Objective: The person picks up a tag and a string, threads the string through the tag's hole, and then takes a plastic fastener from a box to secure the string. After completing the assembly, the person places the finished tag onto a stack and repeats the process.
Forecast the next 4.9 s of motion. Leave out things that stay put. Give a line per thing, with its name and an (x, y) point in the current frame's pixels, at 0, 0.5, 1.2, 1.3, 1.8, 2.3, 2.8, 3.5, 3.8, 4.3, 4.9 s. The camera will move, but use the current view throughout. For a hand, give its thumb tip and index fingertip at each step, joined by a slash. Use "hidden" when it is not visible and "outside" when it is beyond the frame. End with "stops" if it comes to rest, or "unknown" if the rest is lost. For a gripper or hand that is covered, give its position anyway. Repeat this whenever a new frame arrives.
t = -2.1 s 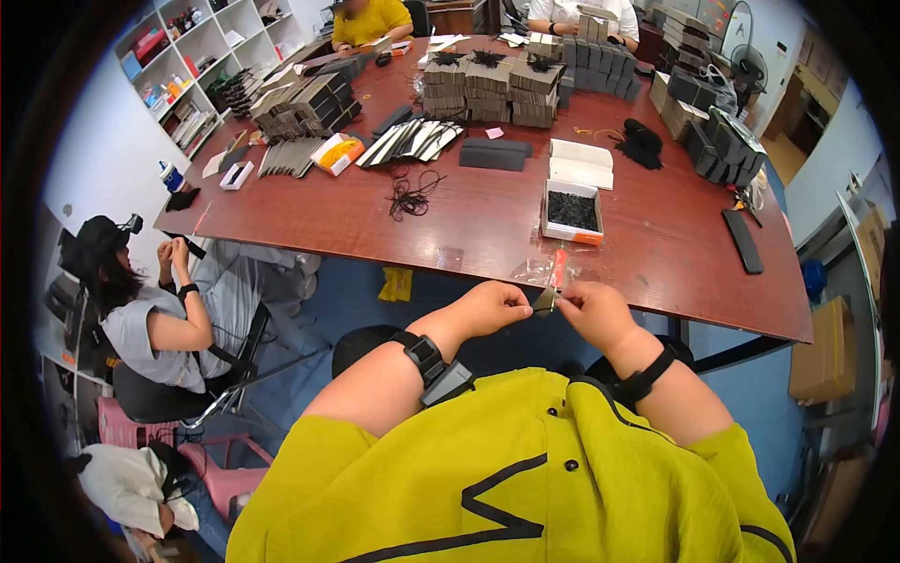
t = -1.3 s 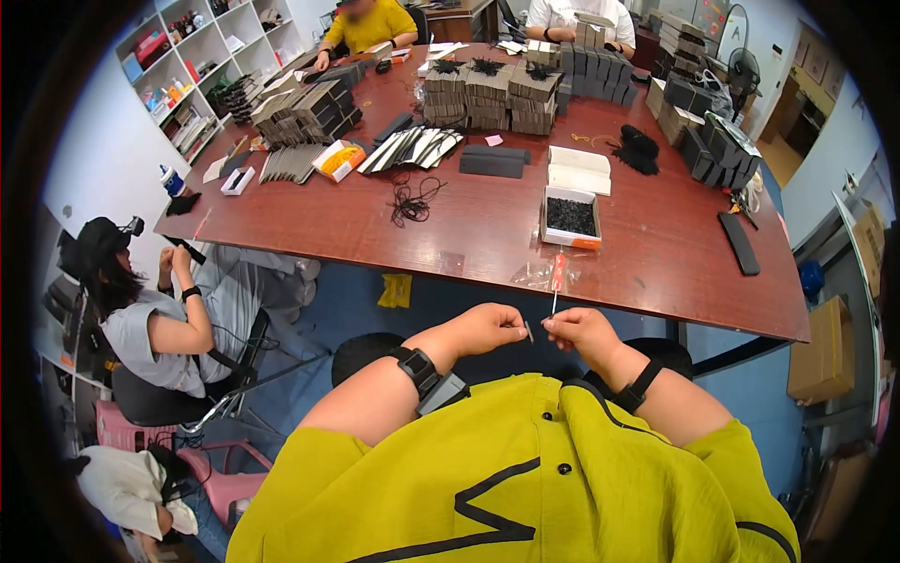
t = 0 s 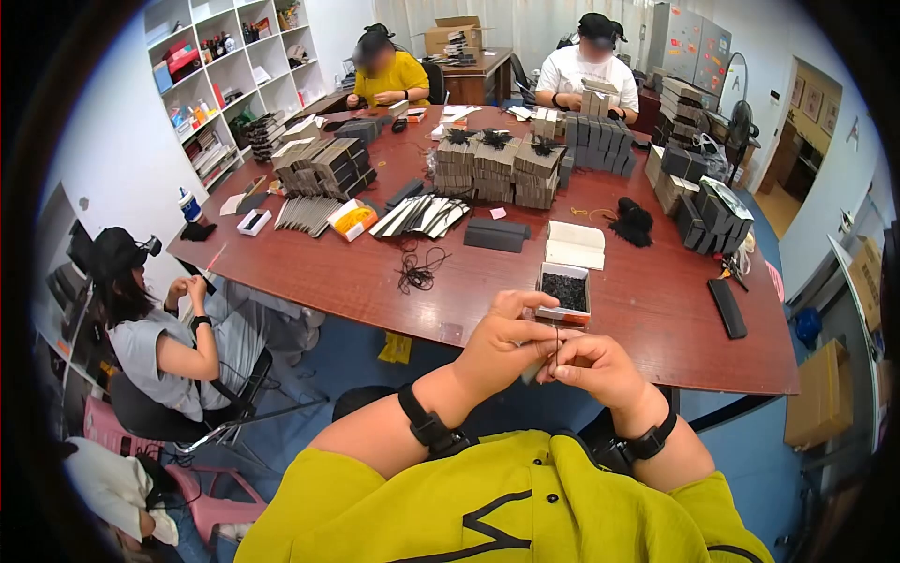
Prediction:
cream paper tag with black backing: (533, 370) (529, 351) (546, 342) (549, 350) (541, 335) hidden hidden hidden hidden hidden hidden
black string loop with fastener: (557, 339) (566, 335) (575, 332) (579, 337) (579, 324) hidden hidden hidden hidden hidden hidden
black paper tag: hidden hidden hidden hidden hidden hidden hidden (504, 246) (504, 247) (503, 258) (492, 265)
left hand: (553, 343)/(557, 336) (541, 370)/(541, 325) (543, 361)/(545, 329) (544, 368)/(549, 341) (531, 347)/(533, 327) (435, 210)/(419, 191) (483, 251)/(462, 241) (483, 255)/(486, 235) (483, 255)/(487, 236) (483, 262)/(484, 245) (473, 269)/(466, 256)
right hand: (560, 371)/(559, 372) (599, 314)/(590, 318) (589, 328)/(589, 320) (592, 327)/(592, 320) (609, 337)/(608, 318) (625, 350)/(633, 335) (626, 348)/(633, 334) (626, 349)/(633, 335) (626, 349)/(633, 334) (626, 348)/(634, 335) (593, 269)/(590, 256)

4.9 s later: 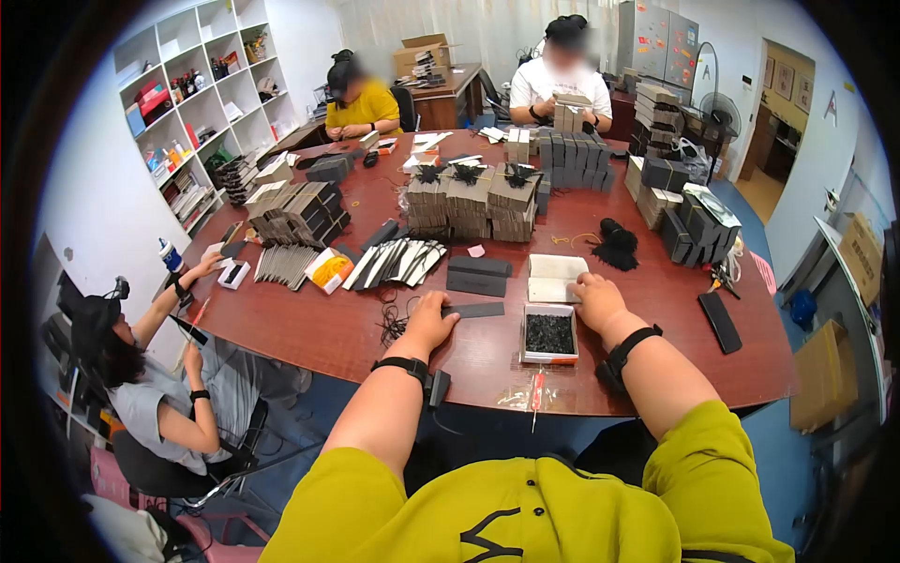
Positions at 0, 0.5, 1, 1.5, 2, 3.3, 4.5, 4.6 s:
black paper tag: (474, 310) (471, 303) (529, 432) (527, 417) (526, 429) hidden hidden hidden
beige paper tag: (551, 294) (570, 289) (583, 415) (549, 432) (541, 439) (533, 420) stops
black string: hidden hidden hidden hidden hidden (386, 293) (545, 328) (546, 327)
left hand: (455, 316)/(447, 303) (456, 314)/(447, 306) (515, 441)/(511, 431) (521, 430)/(516, 423) (516, 437)/(514, 430) (379, 243)/(383, 244) (539, 335)/(539, 340) (540, 333)/(540, 337)
right hand: (578, 304)/(574, 291) (588, 309)/(596, 289) (594, 431)/(592, 428) (565, 448)/(566, 444) (550, 452)/(553, 453) (613, 372)/(605, 379) (554, 323)/(553, 324) (556, 323)/(553, 324)

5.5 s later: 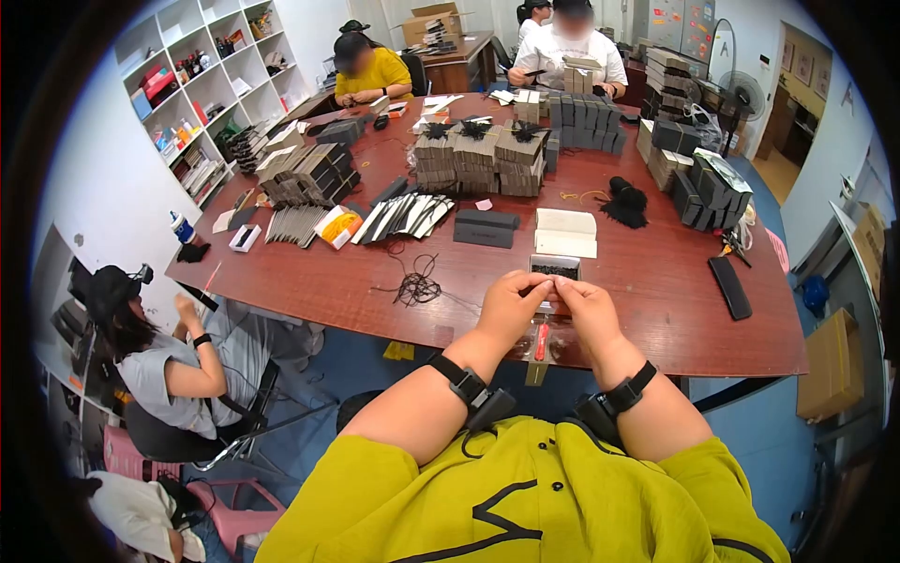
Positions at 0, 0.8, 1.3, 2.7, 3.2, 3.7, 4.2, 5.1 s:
black string: (553, 280) (529, 271) (507, 267) (549, 336) (544, 338) (524, 318) (517, 312) (508, 320)
left hand: (548, 286)/(549, 282) (468, 285)/(468, 288) (438, 265)/(442, 267) (543, 348)/(550, 324) (539, 339)/(541, 335) (521, 319)/(518, 315) (515, 327)/(517, 319) (504, 312)/(506, 313)
right hand: (557, 285)/(549, 287) (610, 260)/(606, 266) (602, 267)/(594, 272) (558, 328)/(555, 313) (545, 329)/(541, 323) (522, 304)/(524, 307) (527, 326)/(516, 304) (509, 315)/(505, 312)

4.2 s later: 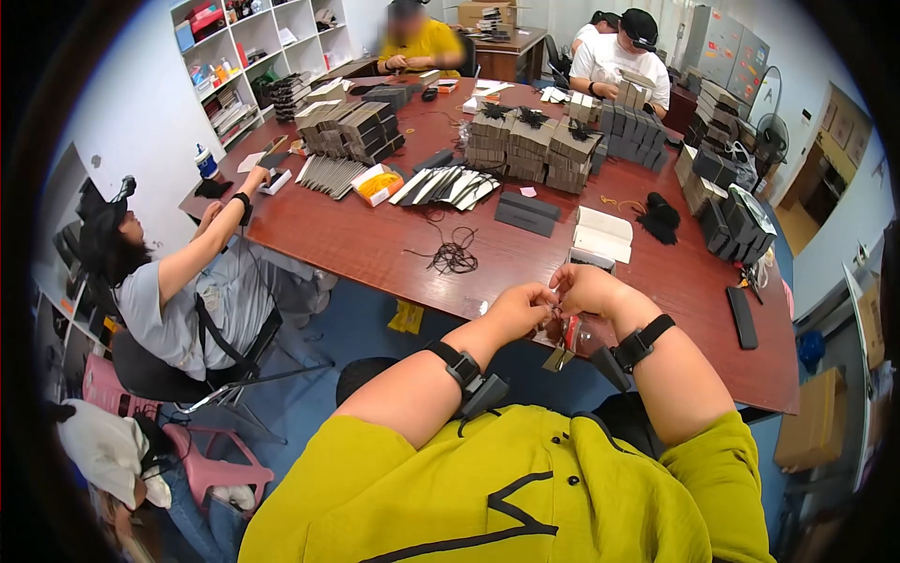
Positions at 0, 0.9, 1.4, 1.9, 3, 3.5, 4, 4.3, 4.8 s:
small black plastic fastener: hidden hidden hidden hidden (559, 313) (573, 301) stops
left hand: (551, 313)/(553, 305) (544, 295)/(545, 297) (550, 298)/(553, 296) (559, 309)/(563, 302) (551, 309)/(552, 299) (546, 305)/(548, 288) (556, 305)/(552, 299) stops
right hand: (561, 313)/(553, 290) (552, 298)/(547, 295) (565, 303)/(562, 301) (574, 299)/(568, 298) (564, 319)/(563, 319) (579, 309)/(579, 305) (575, 309)/(577, 305) stops

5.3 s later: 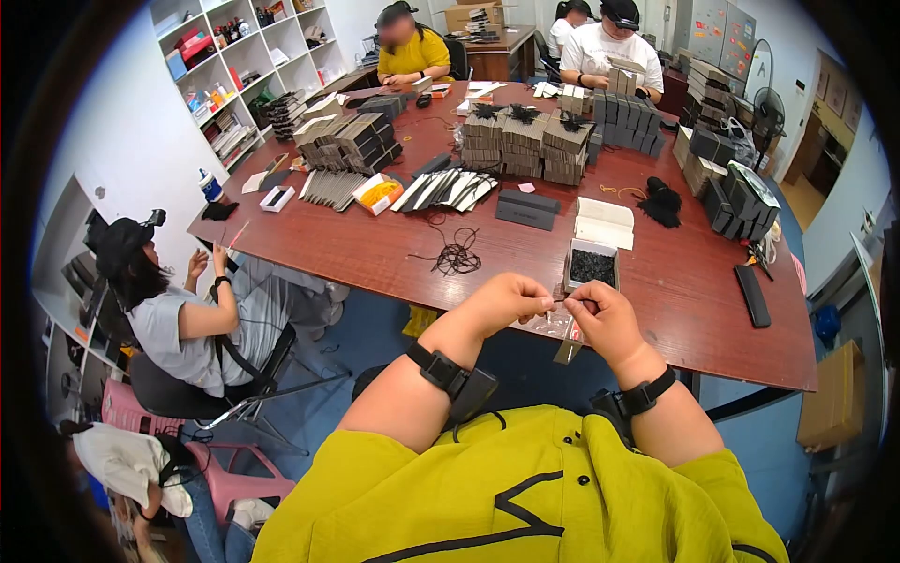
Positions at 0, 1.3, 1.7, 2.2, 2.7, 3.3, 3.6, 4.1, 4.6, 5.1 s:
black string: (560, 301) (557, 298) (564, 301) (559, 305) (569, 282) (568, 303) (565, 300) (570, 321) (574, 347) (576, 348)
left hand: (552, 304)/(551, 309) (544, 296)/(545, 299) (556, 308)/(553, 306) (556, 312)/(552, 314) (562, 284)/(565, 284) (562, 307)/(564, 301) (557, 302)/(563, 292) (562, 323)/(569, 310) (565, 355)/(576, 343) (571, 354)/(577, 343)
right hand: (570, 305)/(573, 299) (572, 302)/(575, 298) (570, 307)/(573, 300) (571, 309)/(572, 302) (571, 290)/(562, 289) (572, 290)/(570, 297) (573, 300)/(572, 300) (577, 326)/(583, 321) (580, 358)/(583, 347) (581, 356)/(592, 350)

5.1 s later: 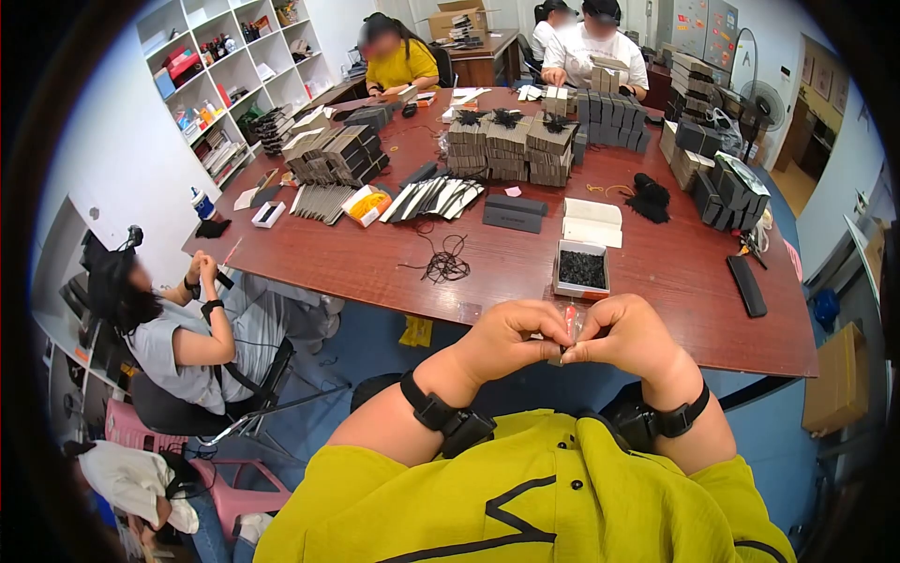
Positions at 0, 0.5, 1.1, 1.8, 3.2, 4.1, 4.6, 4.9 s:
black string: (564, 349) (567, 345) (559, 303) (565, 307) (560, 306) (558, 311) (553, 314) hidden
left hand: (560, 355)/(565, 344) (557, 349)/(562, 342) (550, 309)/(554, 305) (558, 318)/(556, 307) (553, 316)/(554, 297) (552, 308)/(557, 308) (544, 304)/(540, 298) (564, 334)/(568, 312)
right hand: (569, 358)/(581, 350) (570, 350)/(581, 343) (568, 310)/(569, 306) (572, 310)/(568, 310) (573, 310)/(565, 305) (562, 320)/(562, 314) (567, 320)/(562, 317) (566, 322)/(558, 325)

